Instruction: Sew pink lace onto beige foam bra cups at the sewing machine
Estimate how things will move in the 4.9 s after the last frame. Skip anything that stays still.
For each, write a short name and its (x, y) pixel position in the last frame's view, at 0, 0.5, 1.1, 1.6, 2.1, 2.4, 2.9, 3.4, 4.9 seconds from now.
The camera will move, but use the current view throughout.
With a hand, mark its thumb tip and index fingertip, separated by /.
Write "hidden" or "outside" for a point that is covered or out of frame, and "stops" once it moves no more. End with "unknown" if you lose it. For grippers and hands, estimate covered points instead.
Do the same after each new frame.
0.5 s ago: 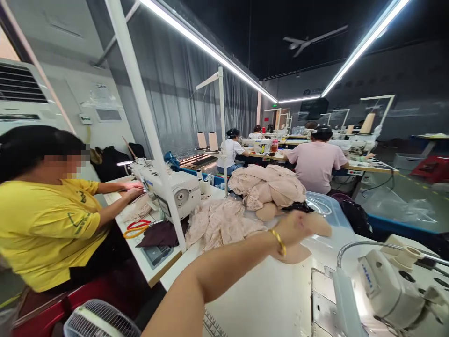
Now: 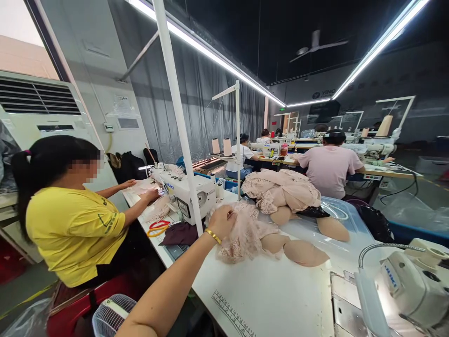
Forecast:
pink lace piece: (235, 234) outside outside outside (320, 328) (313, 283) outside outside outside
beige foam bra cup: (305, 253) (305, 253) (305, 253) (305, 253) (305, 253) (305, 253) (305, 253) (305, 253) (309, 320)
left hand: (236, 214)/(237, 218) outside outside (304, 305)/(311, 298) (312, 335)/(305, 329) (316, 302)/(321, 315) (317, 324)/(321, 308) (312, 319)/(308, 317) (306, 295)/(303, 294)

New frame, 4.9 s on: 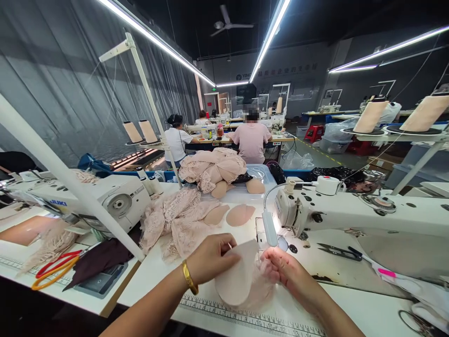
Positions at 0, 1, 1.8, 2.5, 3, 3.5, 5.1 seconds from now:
pink lace piece: (261, 286) (253, 243) (246, 238) (253, 229) (250, 224) (248, 224) (261, 281)
beige foam bra cup: (237, 273) (257, 255) (271, 257) (274, 257) (273, 256) (263, 241) (263, 289)
left hand: (236, 254)/(235, 254) (250, 267)/(250, 265) (259, 253)/(260, 257) unknown
right hand: (271, 250)/(264, 263) (274, 257)/(269, 267) (286, 259)/(275, 262) (288, 253)/(281, 255) (289, 253)/(280, 252) (283, 252)/(281, 259) unknown

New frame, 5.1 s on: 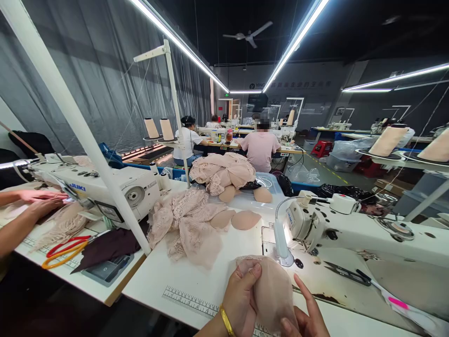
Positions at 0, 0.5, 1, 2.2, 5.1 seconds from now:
pink lace piece: (270, 290) (280, 286) (281, 293) (300, 293) (291, 258)
beige foam bra cup: (274, 298) (284, 291) (285, 301) (295, 283) (289, 262)
left hand: (260, 263)/(263, 264) (275, 261)/(279, 262) (287, 329)/(282, 329) (281, 296)/(288, 299) (276, 280)/(277, 264)

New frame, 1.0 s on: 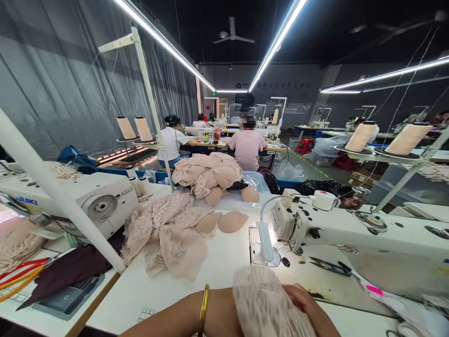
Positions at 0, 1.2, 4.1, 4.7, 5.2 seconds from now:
pink lace piece: (267, 304) (288, 296) (278, 259) stops
beige foam bra cup: (270, 314) (283, 286) (276, 263) (277, 271) (277, 269)
left hand: outside (269, 302)/(276, 304) (264, 285)/(265, 267) (248, 297)/(257, 278) unknown

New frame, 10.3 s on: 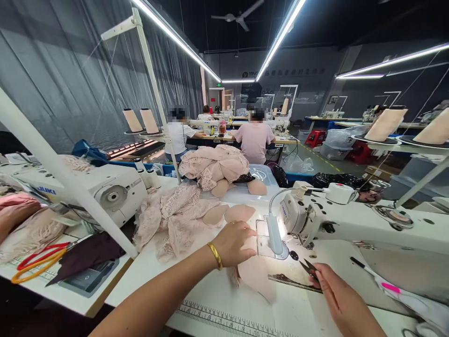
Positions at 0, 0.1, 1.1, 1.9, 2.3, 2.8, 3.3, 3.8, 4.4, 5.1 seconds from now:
pink lace piece: (239, 271) (237, 275) (264, 287) (257, 281) (257, 281) (256, 282) (258, 284) (260, 282) (257, 279) (256, 278)
beige foam bra cup: (257, 276) (256, 274) (266, 276) (261, 273) (261, 273) (259, 273) (262, 277) (264, 275) (261, 272) (261, 272)
black thread snips: (311, 271) (296, 279) (283, 265) (274, 258) (272, 256) (271, 258) (281, 267) (287, 263) (276, 261) (275, 258)
left hand: (253, 258)/(255, 245) (248, 258)/(251, 248) (265, 268)/(257, 260) (261, 257)/(260, 258) (262, 258)/(261, 258) (263, 259)/(261, 259) (265, 263)/(264, 263) (263, 257)/(262, 258) stops
right hand: (318, 275)/(310, 274) (295, 282)/(289, 277) (271, 258)/(268, 269) (275, 265)/(274, 261) (275, 265)/(273, 260) (272, 268)/(268, 258) (271, 262)/(273, 275) (274, 258)/(275, 274) (273, 268)/(272, 261) (274, 265)/(273, 260)

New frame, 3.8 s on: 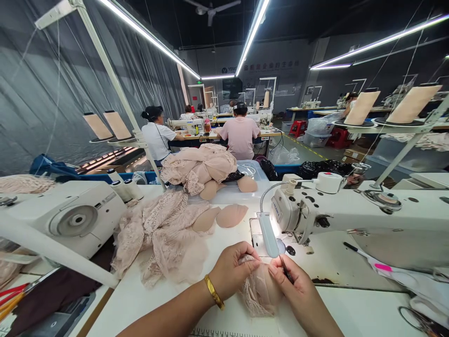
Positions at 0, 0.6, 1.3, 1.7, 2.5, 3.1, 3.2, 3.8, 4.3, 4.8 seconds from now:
pink lace piece: (260, 292) (256, 290) (254, 289) (257, 292) (259, 290) (247, 302) stops
black thread snips: (285, 269) (274, 267) (272, 265) (269, 269) (282, 272) (281, 269) (278, 269) (270, 269) (270, 269) (275, 267)
right hand: (271, 263)/(274, 279) (272, 273)/(270, 265) (272, 271)/(270, 264) (276, 271)/(269, 266) (271, 264)/(278, 285) (278, 266)/(273, 255) (274, 268)/(271, 257) (269, 271)/(259, 258) (269, 272)/(259, 261) (272, 268)/(264, 263)

